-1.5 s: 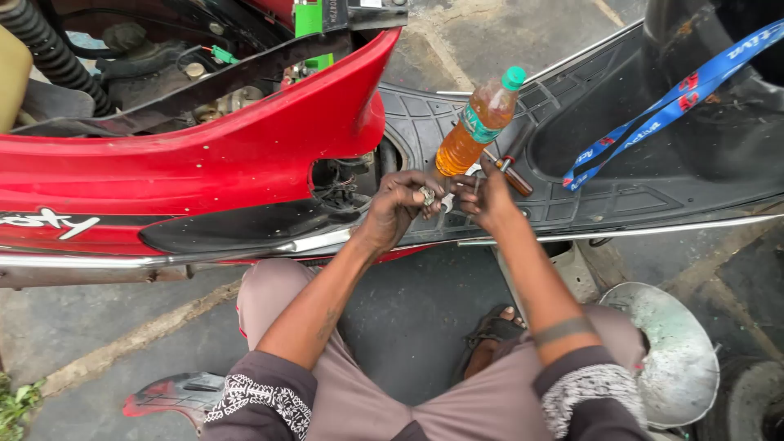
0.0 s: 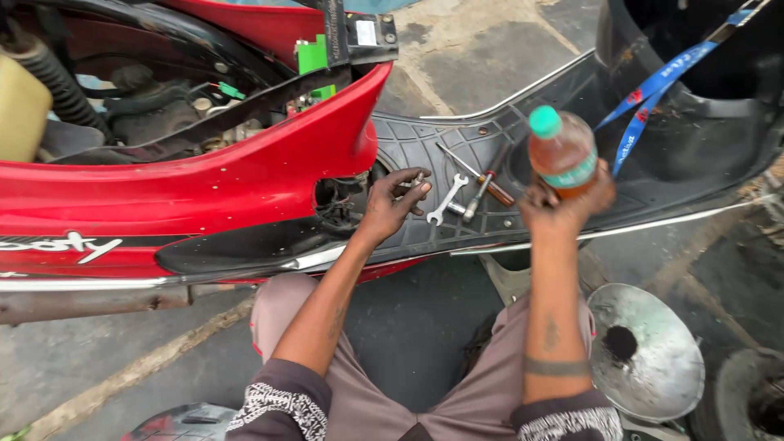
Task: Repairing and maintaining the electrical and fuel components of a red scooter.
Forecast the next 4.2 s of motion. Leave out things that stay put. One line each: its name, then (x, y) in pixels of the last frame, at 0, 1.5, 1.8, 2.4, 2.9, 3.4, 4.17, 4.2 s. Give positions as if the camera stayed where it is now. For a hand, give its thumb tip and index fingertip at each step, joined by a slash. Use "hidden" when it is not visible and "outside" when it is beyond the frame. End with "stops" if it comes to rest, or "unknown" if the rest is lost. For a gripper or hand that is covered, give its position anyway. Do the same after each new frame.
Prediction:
plastic bottle of amber liquid with green cap: (565, 163) (575, 197) (570, 196) (499, 176) (471, 145) (470, 146) (456, 136) (456, 136)
spark plug: (414, 184) (436, 201) (436, 200) (416, 185) (408, 175) (409, 176) (423, 198) (423, 196)
left hand: (427, 187)/(429, 173) (444, 203)/(446, 188) (444, 206)/(447, 189) (427, 189)/(426, 169) (417, 178)/(415, 160) (416, 179)/(418, 163) (419, 194)/(422, 190) (419, 195)/(422, 191)
right hand: (607, 162)/(567, 156) (552, 189)/(573, 178) (550, 187)/(565, 180) (525, 167)/(500, 171) (486, 143)/(456, 137) (481, 148)/(440, 150) (461, 198)/(457, 184) (461, 198)/(457, 185)

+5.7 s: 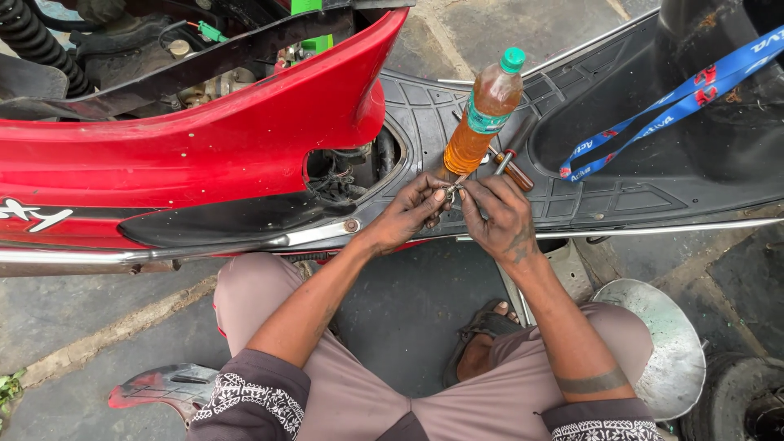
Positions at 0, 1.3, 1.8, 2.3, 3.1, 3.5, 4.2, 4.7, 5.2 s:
spark plug: (447, 194) (448, 198) (451, 199) (427, 206) (447, 214) (428, 212) (435, 210) stops
thin metal scraping tool: (462, 187) (463, 197) (465, 200) (460, 202) (456, 215) (462, 213) (472, 215) stops
left hand: (441, 193)/(449, 193) (447, 211)/(449, 186) (433, 213)/(445, 198) (440, 214)/(431, 204) (423, 224)/(444, 212) (443, 219)/(437, 208) (436, 209)/(433, 210) (439, 211)/(436, 210) (441, 214)/(437, 212)
right hand: (464, 194)/(465, 182) (463, 198)/(462, 197) (469, 204)/(464, 210) (459, 207)/(457, 199) (459, 219)/(452, 223) (464, 217)/(464, 210) stops

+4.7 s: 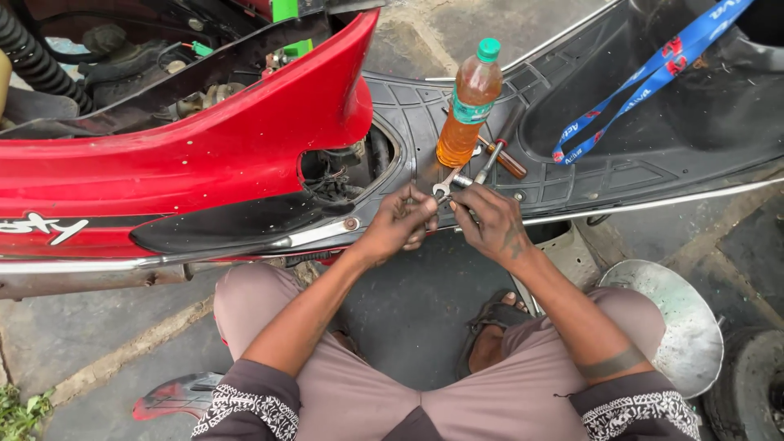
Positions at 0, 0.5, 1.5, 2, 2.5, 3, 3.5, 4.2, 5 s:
spark plug: (430, 207) (432, 203) (430, 201) (425, 205) (426, 199) (416, 185) (424, 201) (438, 195) (438, 191)
thin metal scraping tool: (463, 207) (464, 209) (455, 196) (462, 200) (459, 197) (485, 192) (473, 205) (471, 207) (470, 199)
left hand: (431, 205)/(429, 205) (433, 207)/(429, 207) (430, 205)/(426, 203) (421, 194)/(423, 202) (442, 203)/(431, 190) (421, 185)/(411, 180) (424, 194)/(421, 191) (436, 200)/(430, 195) (434, 193)/(437, 191)
right hand: (454, 205)/(455, 196) (453, 204)/(453, 196) (452, 198)/(452, 200) (455, 201)/(454, 192) (458, 201)/(459, 193) (473, 187)/(475, 175) (458, 195)/(460, 182) stops

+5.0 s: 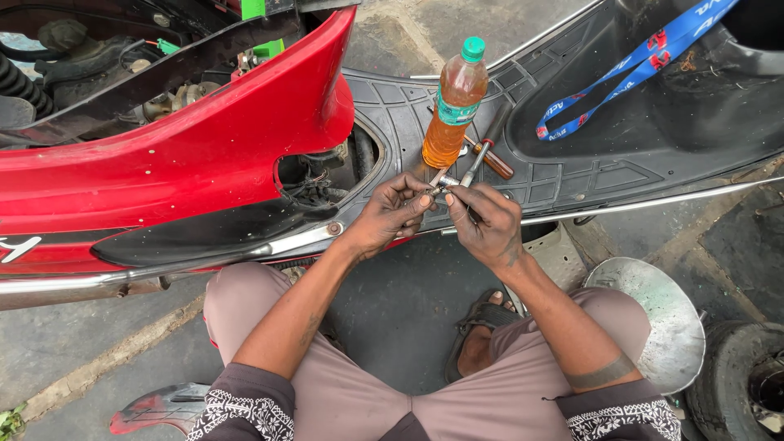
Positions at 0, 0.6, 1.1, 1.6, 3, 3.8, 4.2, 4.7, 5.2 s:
spark plug: (430, 195) (435, 195) (434, 197) (435, 198) (434, 199) (424, 202) (423, 204) (428, 204) (418, 214)
thin metal scraping tool: (463, 205) (461, 196) (454, 193) (459, 200) (459, 203) (453, 207) (452, 207) (446, 207) (445, 198)
left hand: (425, 198)/(429, 195) (428, 201)/(429, 199) (430, 201)/(431, 199) (430, 201)/(431, 203) (427, 202)/(427, 205) (426, 206)/(422, 211) (419, 207)/(419, 204) (405, 220)/(424, 201) (419, 198)/(424, 204)
right hand: (448, 198)/(452, 187) (451, 195)/(454, 189) (457, 196)/(448, 200) (451, 197)/(455, 187) (454, 204)/(452, 191) (448, 207)/(444, 196) (447, 207)/(447, 197) (446, 208)/(442, 206) (448, 203)/(445, 190)

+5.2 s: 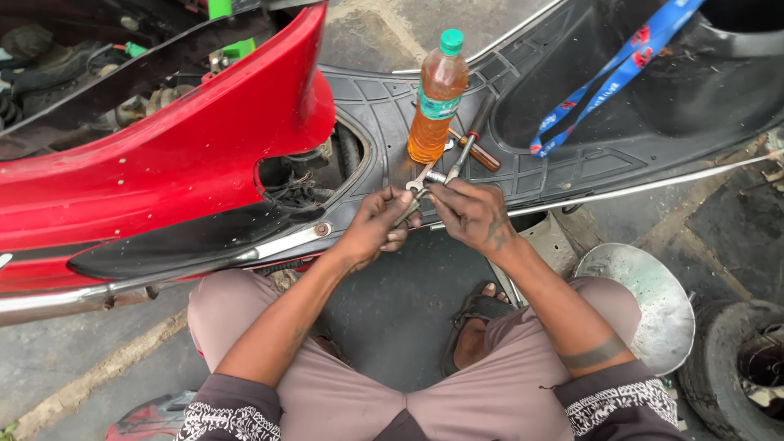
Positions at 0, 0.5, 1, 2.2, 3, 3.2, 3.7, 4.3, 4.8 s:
spark plug: (407, 212) (409, 200) (410, 198) (402, 209) (410, 206) (395, 211) (408, 207) (385, 171) (381, 167)
thin metal scraping tool: (431, 195) (435, 197) (430, 200) (427, 204) (422, 211) (431, 205) (426, 206) (461, 182) hidden
left hand: (406, 197)/(412, 202) (413, 210)/(398, 195) (405, 201)/(403, 204) (398, 204)/(398, 207) (393, 216)/(402, 209) (411, 212)/(404, 202) (404, 216)/(404, 201) (396, 181)/(392, 159) (384, 176)/(383, 157)
right hand: (435, 199)/(431, 186) (433, 203)/(428, 196) (428, 201)/(425, 189) (426, 206)/(425, 196) (424, 213)/(419, 224) (434, 210)/(430, 206) (427, 210)/(424, 217) (458, 162)/(455, 162) (498, 137)/(437, 110)

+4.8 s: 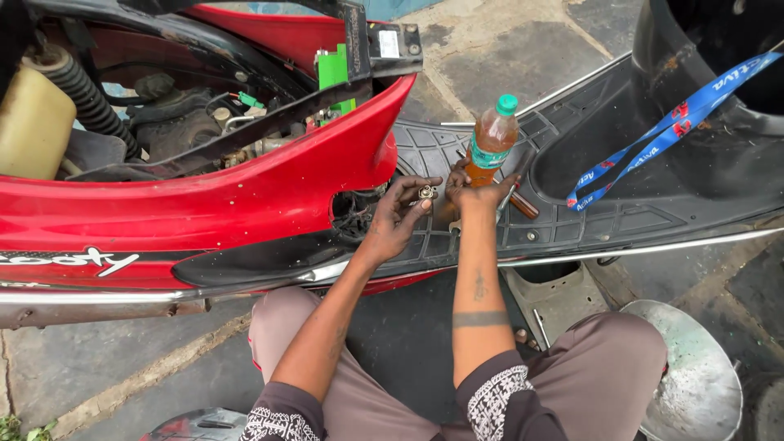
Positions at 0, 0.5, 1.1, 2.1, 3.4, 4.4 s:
plastic bottle of amber liquid with green cap: (488, 152) (490, 152) (572, 219) (587, 239) (564, 236) (566, 229)
spark plug: (425, 194) (423, 196) (423, 200) (430, 204) (436, 206) (443, 206)
left hand: (427, 202)/(428, 185) (430, 206)/(426, 188) (434, 210)/(429, 193) (440, 209)/(443, 189) (442, 213)/(446, 199) (447, 217)/(446, 196)
right hand: (524, 179)/(471, 151) (504, 156)/(481, 145) (593, 229)/(560, 200) (597, 226)/(579, 225) (528, 232)/(555, 220) (583, 228)/(548, 220)

